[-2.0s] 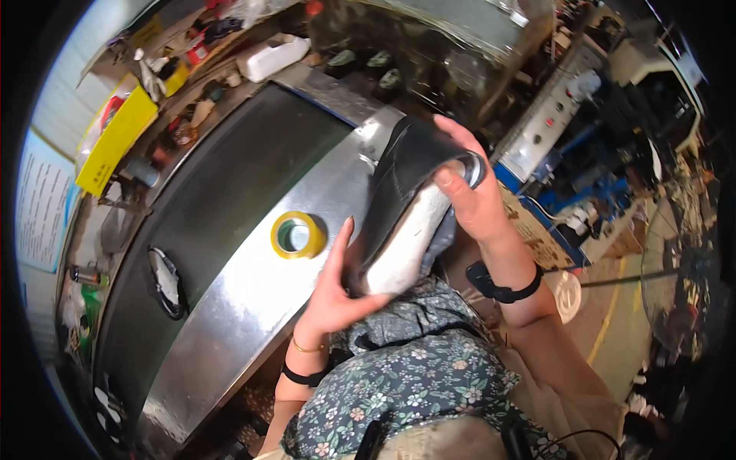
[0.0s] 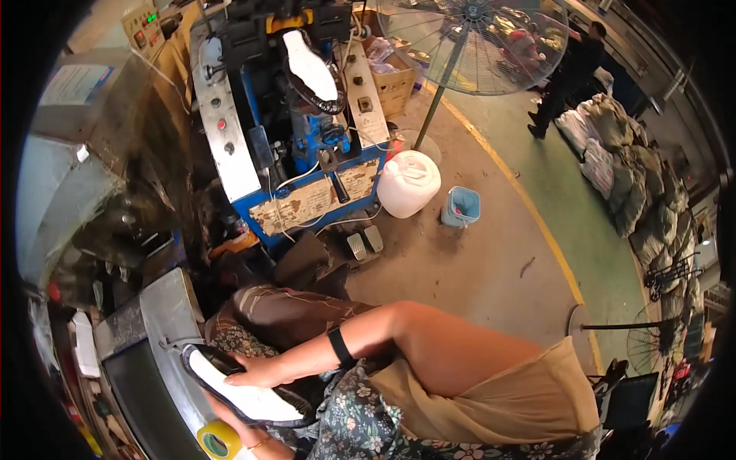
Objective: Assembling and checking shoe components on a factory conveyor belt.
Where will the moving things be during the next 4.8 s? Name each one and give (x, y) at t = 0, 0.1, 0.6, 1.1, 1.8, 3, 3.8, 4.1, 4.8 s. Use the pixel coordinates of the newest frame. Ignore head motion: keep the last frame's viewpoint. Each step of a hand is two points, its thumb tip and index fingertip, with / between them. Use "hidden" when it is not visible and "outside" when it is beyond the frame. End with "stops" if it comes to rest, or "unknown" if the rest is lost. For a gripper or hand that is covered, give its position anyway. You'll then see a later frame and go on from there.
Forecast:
black shoe on last with white insole: (245, 386) (248, 393) (244, 389) (252, 401) (246, 401) (235, 398) (152, 255) (141, 262) (141, 262)
left hand: (203, 386)/(206, 375) (210, 387)/(210, 387) (241, 400)/(250, 405) (188, 358)/(207, 344) (220, 362)/(222, 344) (254, 360)/(208, 340) (265, 452)/(264, 449) (273, 451)/(264, 452) (247, 439)/(233, 447)
right hand: (229, 383)/(228, 355) (232, 390)/(231, 358) (238, 375)/(235, 354) (251, 372)/(244, 349) (231, 359)/(219, 364) (227, 342)/(206, 331) (163, 231)/(164, 214) (201, 337)/(195, 333) (240, 361)/(238, 366)

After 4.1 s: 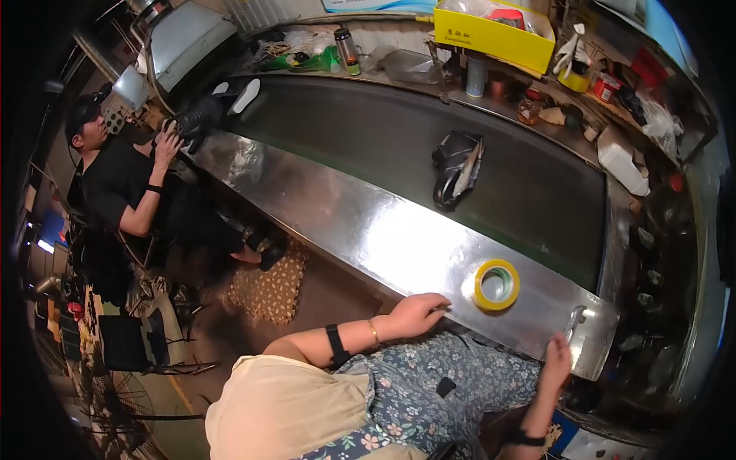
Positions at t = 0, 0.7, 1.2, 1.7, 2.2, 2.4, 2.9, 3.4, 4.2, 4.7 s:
black shoe on last with white insole: (457, 169) (457, 169) (457, 169) (457, 169) (457, 169) (457, 169) (457, 169) (457, 169) (457, 169) (509, 185)
dark brown shoe on last with white insole: hidden hidden hidden hidden hidden hidden hidden (568, 452) (619, 310) (631, 339)
left hand: (443, 314)/(449, 302) (468, 289)/(474, 264) (473, 285)/(479, 262) (467, 289)/(473, 265) (459, 288)/(464, 265) (454, 289)/(465, 270) (466, 257)/(472, 236) (556, 423)/(567, 419) (455, 245)/(457, 232) (514, 206)/(496, 170)
right hand: (554, 344)/(560, 337) (514, 372)/(514, 363) (482, 401)/(484, 391) (486, 377)/(489, 367) (489, 377)/(492, 367) (539, 431)/(551, 423) unknown

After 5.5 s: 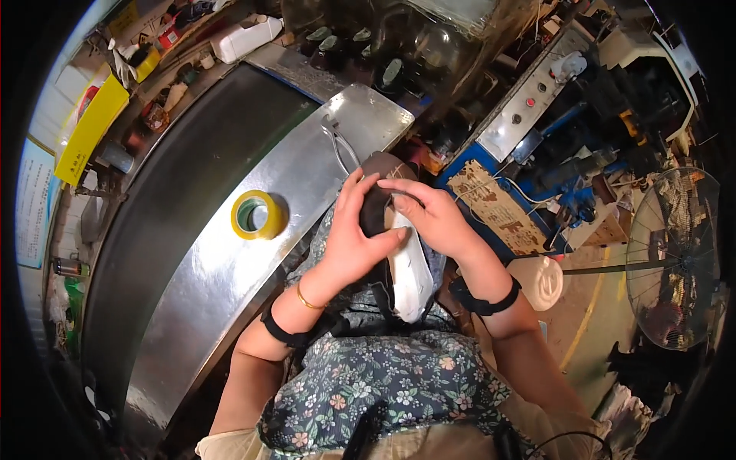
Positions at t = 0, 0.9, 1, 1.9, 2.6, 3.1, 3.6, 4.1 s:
black shoe on last with white insole: (400, 251) (390, 239) (389, 237) (362, 229) (381, 246) (392, 261) (392, 250) (389, 254)
left hand: (398, 233)/(373, 176) (399, 203)/(390, 170) (399, 202)/(389, 169) (348, 188)/(336, 206) (350, 168)/(387, 170) (399, 206)/(398, 198) (400, 212)/(398, 182) (409, 232)/(407, 185)
right hand: (394, 199)/(386, 183) (406, 219)/(415, 207) (404, 216)/(414, 205) (377, 242)/(406, 200) (393, 271)/(421, 219) (405, 201)/(383, 187) (411, 192)/(390, 192) (414, 212)/(398, 186)

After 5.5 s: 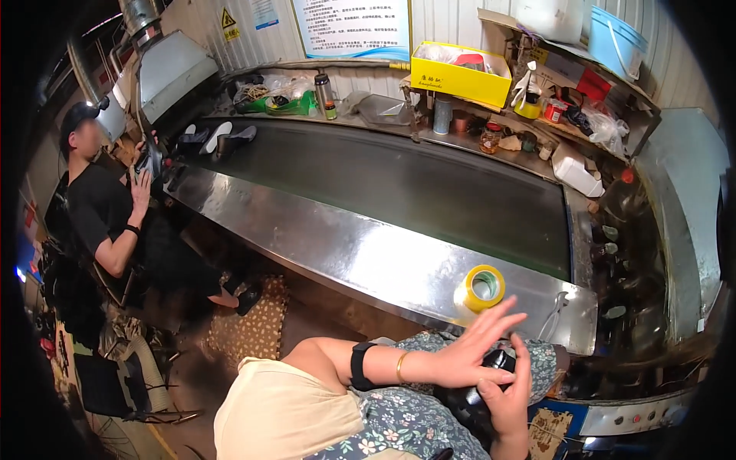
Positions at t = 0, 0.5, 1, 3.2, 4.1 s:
black shoe on last with white insole: (481, 391) (507, 420) (472, 452) (608, 326) (608, 326)
yellow tape roll: (483, 287) (483, 287) (480, 285) (586, 318) (577, 315)
black shoe on last with white insole: (235, 143) (235, 143) (235, 143) (235, 143) (342, 141)
left hand: (506, 373)/(521, 321) (547, 397)/(556, 378) (474, 332)/(494, 307) (486, 350)/(495, 344) (378, 155)/(351, 156)
right hand: (479, 383)/(516, 337) (553, 391)/(543, 381) outside (575, 334)/(588, 315) (531, 364)/(542, 351)

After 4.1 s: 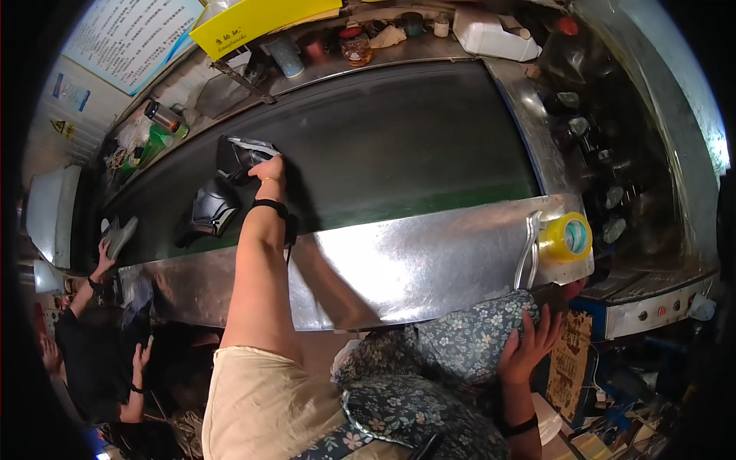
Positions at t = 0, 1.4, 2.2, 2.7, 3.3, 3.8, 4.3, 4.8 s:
black shoe on last with white insole: (245, 159) outside (521, 448) (503, 459) (494, 448) (492, 447) (510, 436) (507, 426)
left hand: (286, 149)/(265, 163) (532, 376)/(553, 339) (541, 360)/(553, 332) (540, 357)/(556, 332) (511, 370)/(526, 346) (557, 323)/(561, 350) (534, 385)/(549, 371) (518, 394)/(553, 364)
right hand: (521, 334)/(533, 315) (527, 388)/(552, 367) (530, 369)/(539, 364) (506, 392)/(537, 371) (514, 385)/(542, 364) (501, 403)/(535, 380) (540, 378)/(540, 357) (539, 387)/(552, 365)

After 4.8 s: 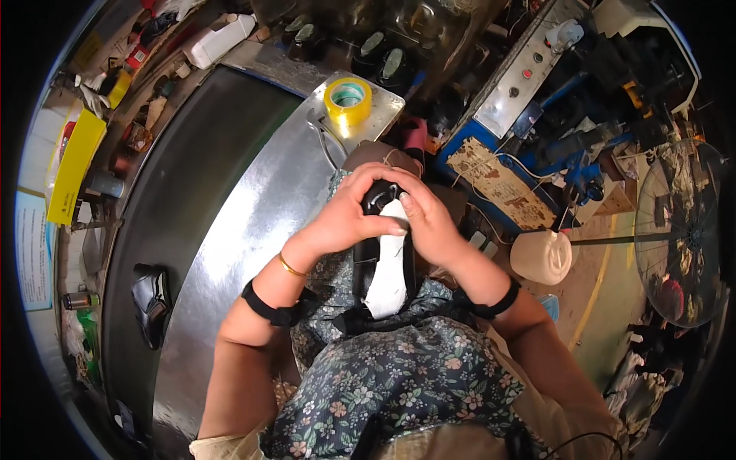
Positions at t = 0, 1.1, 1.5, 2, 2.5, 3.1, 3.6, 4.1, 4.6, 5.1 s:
black shoe on last with white insole: (385, 251) (392, 183) (303, 37) hidden hidden hidden hidden hidden hidden hidden
black shoe on last with white insole: (151, 304) (151, 304) (151, 304) (157, 259) (195, 249) (393, 246) (403, 258) (380, 254) (399, 242) (366, 239)
left hand: (399, 228)/(396, 178) (267, 240)/(264, 234) (209, 304)/(200, 298) (177, 295)/(159, 301) (214, 292)/(228, 268) (399, 206)/(360, 151) (405, 223)/(388, 165) (371, 207)/(361, 172) (390, 189)/(373, 161) (341, 192)/(331, 202)
right hand: (406, 204)/(390, 178) (485, 155)/(453, 153) (347, 62)/(347, 60) (414, 227)/(411, 231) (382, 180)/(375, 124) (388, 167)/(378, 152) (417, 185)/(405, 168) (420, 196)/(393, 200) (403, 215)/(412, 194) (370, 238)/(400, 199)

